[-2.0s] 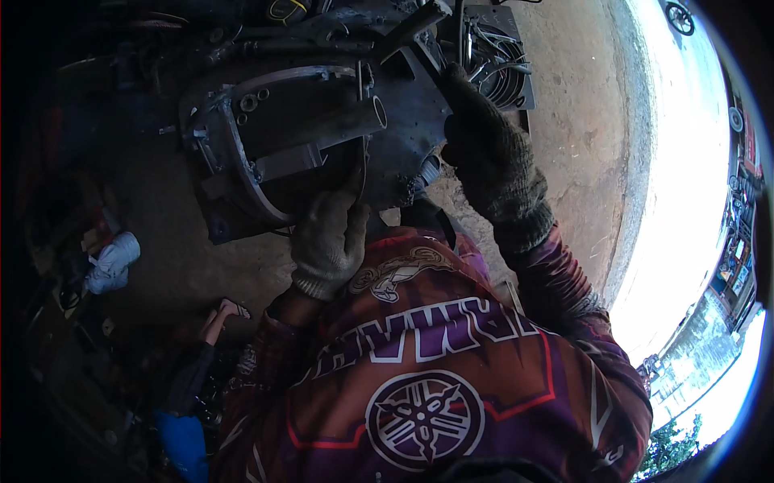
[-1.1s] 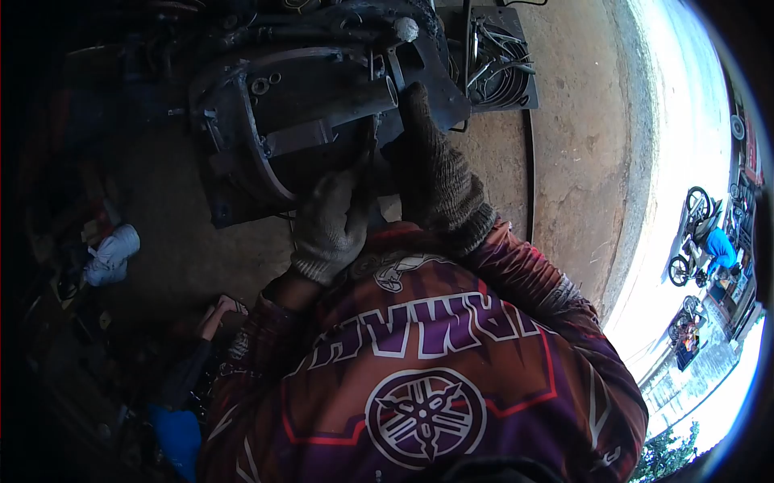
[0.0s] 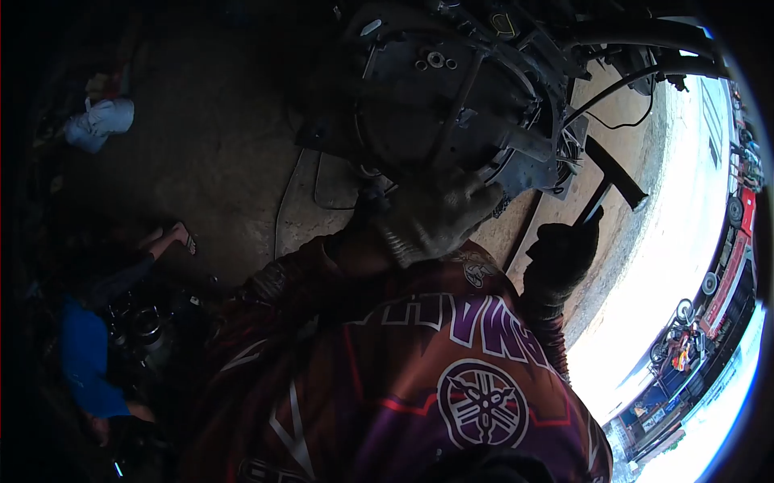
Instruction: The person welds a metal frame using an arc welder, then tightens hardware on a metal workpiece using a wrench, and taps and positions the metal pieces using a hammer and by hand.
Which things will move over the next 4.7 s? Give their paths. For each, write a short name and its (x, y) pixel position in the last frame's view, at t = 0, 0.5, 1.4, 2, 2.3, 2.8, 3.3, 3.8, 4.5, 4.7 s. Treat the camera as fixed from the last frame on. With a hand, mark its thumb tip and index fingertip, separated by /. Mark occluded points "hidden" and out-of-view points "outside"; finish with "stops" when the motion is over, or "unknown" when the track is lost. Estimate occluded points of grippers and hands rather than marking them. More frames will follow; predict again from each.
metal hammer: (603, 191) (541, 185) (518, 163) (523, 143) outside outside hidden hidden hidden hidden
left hand: (482, 209)/(495, 184) (320, 120)/(309, 102) (369, 54)/(369, 39) (356, 54)/(356, 25) (413, 39)/(412, 2) (413, 2)/outside outside (313, 63)/(314, 59) (365, 135)/(348, 139) (356, 120)/(338, 122)
right hand: (552, 232)/(580, 201) (510, 239)/(517, 207) (493, 230)/(509, 205) (481, 213)/(510, 184) (383, 192)/(430, 103) (489, 235)/(510, 206) (472, 227)/(493, 205) (496, 210)/(501, 199) (468, 198)/(466, 181) (467, 190)/(468, 175)

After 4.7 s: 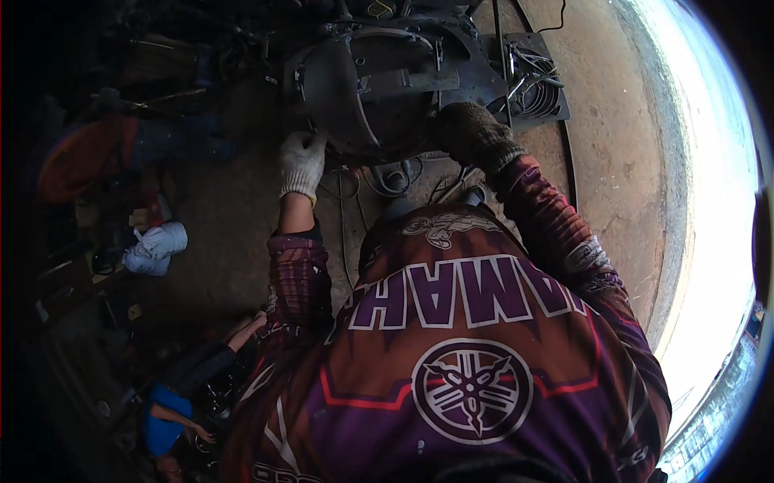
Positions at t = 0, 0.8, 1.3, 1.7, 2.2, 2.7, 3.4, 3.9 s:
left hand: (323, 134)/(315, 143) (316, 128)/(315, 137) (319, 124)/(319, 122) (318, 124)/(316, 127) (318, 123)/(313, 121) (349, 153)/(306, 119) (361, 148)/(320, 117) (364, 149)/(331, 126)
right hand: (435, 134)/(431, 124) (437, 136)/(436, 128) (426, 118)/(436, 124) (429, 117)/(440, 122) (429, 115)/(443, 114) (421, 127)/(438, 109) (438, 122)/(453, 119) (439, 117)/(451, 110)

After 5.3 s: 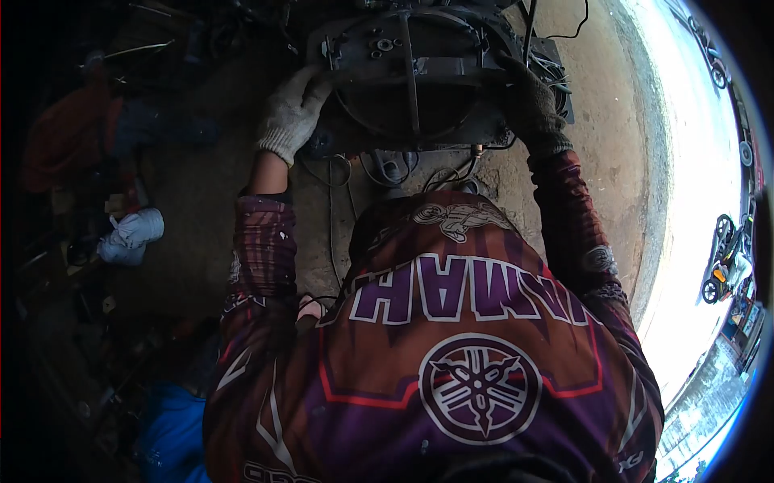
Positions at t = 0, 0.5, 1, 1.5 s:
left hand: (325, 82)/(308, 68) (331, 93)/(320, 81) (342, 88)/(329, 74) (360, 80)/(348, 47)
right hand: (489, 79)/(502, 59) (483, 83)/(485, 60) (475, 80)/(481, 54) (522, 109)/(540, 81)

